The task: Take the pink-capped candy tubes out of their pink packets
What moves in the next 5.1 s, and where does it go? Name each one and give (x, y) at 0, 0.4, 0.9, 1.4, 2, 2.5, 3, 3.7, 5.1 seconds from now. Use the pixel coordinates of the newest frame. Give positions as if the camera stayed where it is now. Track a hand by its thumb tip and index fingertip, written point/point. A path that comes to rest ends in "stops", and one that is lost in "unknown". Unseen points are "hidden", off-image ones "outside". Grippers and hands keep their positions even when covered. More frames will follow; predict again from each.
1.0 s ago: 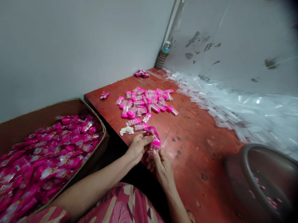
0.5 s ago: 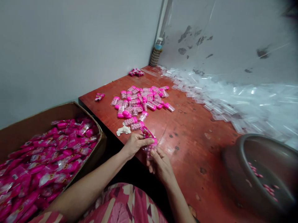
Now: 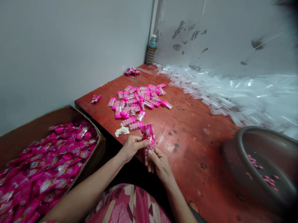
pink candy packet: (148, 134) (147, 141) (149, 142) (145, 135) hidden hidden hidden hidden hidden
pink candy packet: hidden hidden hidden hidden (147, 142) (147, 142) (139, 145) (124, 141) (138, 131)
pink-capped candy tube: (136, 126) (136, 126) (136, 126) (136, 126) (136, 126) (136, 126) (136, 126) (156, 123) (147, 142)
left hand: (151, 143)/(151, 147) (151, 147)/(149, 155) (152, 149)/(153, 154) (144, 137)/(147, 143) (109, 138)/(119, 130) (146, 144)/(149, 139) (139, 143)/(143, 147) (123, 138)/(124, 142) (142, 135)/(141, 140)
right hand: (149, 150)/(146, 155) (150, 151)/(148, 157) (159, 136)/(158, 136) (148, 151)/(148, 149) (155, 141)/(155, 143) (158, 143)/(158, 143) (145, 138)/(145, 135) (157, 120)/(157, 118) (140, 147)/(141, 147)

